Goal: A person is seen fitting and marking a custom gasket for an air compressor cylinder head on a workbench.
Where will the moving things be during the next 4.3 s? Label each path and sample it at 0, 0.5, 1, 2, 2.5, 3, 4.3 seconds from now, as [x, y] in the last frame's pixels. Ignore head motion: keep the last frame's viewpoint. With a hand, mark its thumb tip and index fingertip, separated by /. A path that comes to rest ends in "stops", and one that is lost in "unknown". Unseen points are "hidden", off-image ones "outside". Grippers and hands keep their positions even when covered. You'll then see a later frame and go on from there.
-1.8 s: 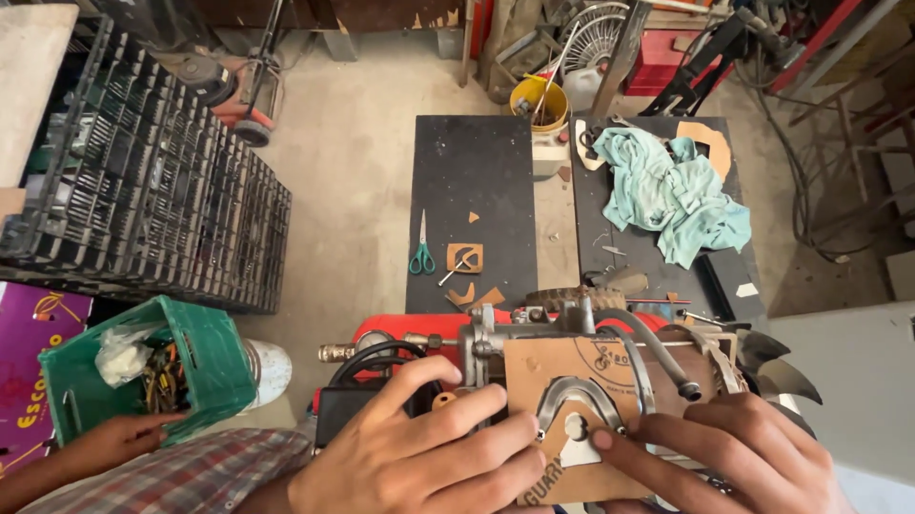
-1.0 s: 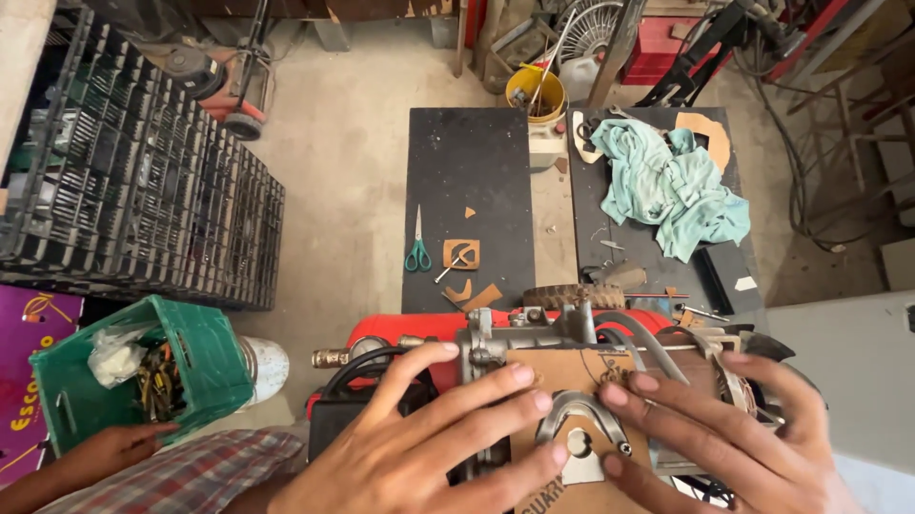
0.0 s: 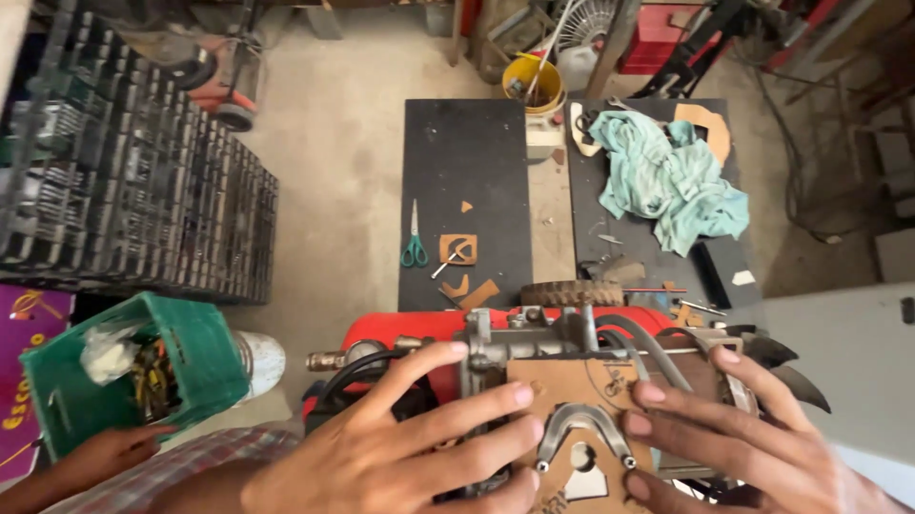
brown cardboard gasket with U-shaped metal valve piece: [580, 444] [579, 436] [582, 432] [615, 453] [582, 445] stops
left hand: [500, 476]/[529, 473] [534, 463]/[551, 447] [529, 471]/[555, 420] [687, 482]/[567, 434] [535, 503]/[532, 422] [481, 486]/[526, 462] [489, 499]/[537, 458]
right hand: [641, 491]/[615, 477] [683, 485]/[627, 425] [642, 425]/[623, 406] [614, 487]/[613, 395] [679, 472]/[604, 413] [643, 499]/[623, 404] [621, 495]/[604, 388]

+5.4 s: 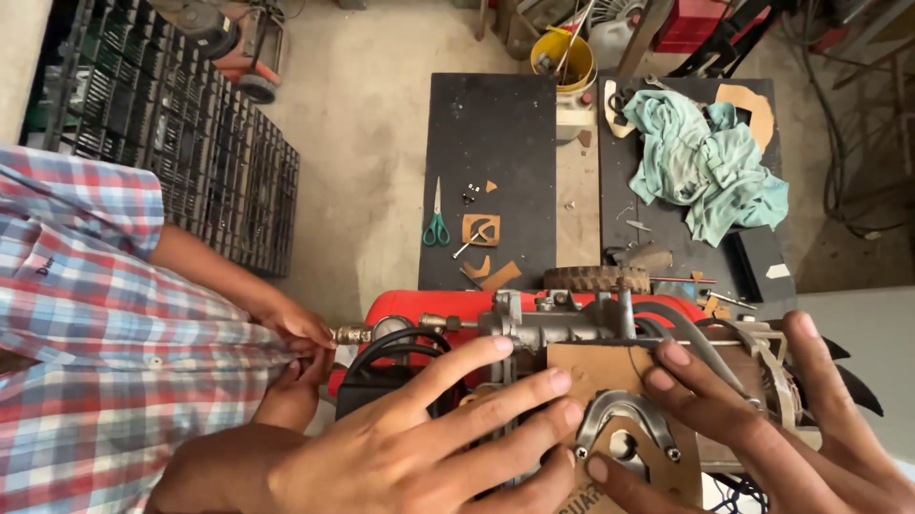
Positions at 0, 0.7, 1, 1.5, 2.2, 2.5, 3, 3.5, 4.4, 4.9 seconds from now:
left hand: [542, 484]/[564, 461] [546, 458]/[568, 452] [539, 455]/[576, 450] [570, 499]/[571, 462] [537, 486]/[562, 455] [547, 473]/[553, 454] [544, 449]/[563, 437] [539, 448]/[571, 421] [585, 450]/[628, 432] [622, 503]/[660, 452]
right hand: [613, 453]/[651, 379] [621, 436]/[657, 388] [640, 461]/[595, 415] outside/[600, 447] [626, 440]/[571, 442] [627, 455]/[577, 446] [620, 443]/[658, 382] [666, 491]/[653, 394] [701, 470]/[673, 399] [722, 494]/[691, 471]

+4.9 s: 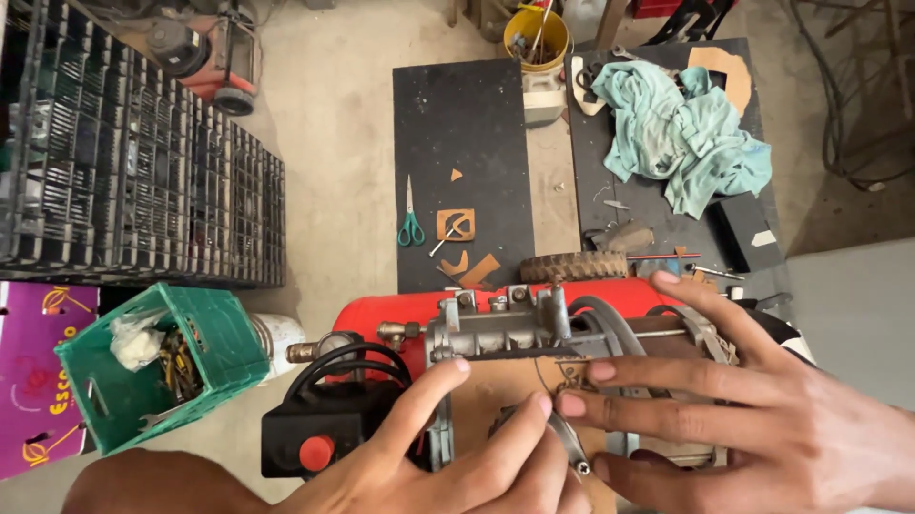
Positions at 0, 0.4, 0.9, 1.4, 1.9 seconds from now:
brown cardboard gasket with U-shaped metal valve piece: [526, 431] [527, 445] [520, 442] [513, 446] [519, 453]
left hand: [533, 513]/[569, 458] outside/[511, 469] outside/[501, 462] [392, 510]/[460, 442] outside/[467, 398]
right hand: [632, 498]/[602, 475] [623, 494]/[601, 473] [576, 487]/[543, 460] outside/[576, 450] [636, 463]/[602, 430]

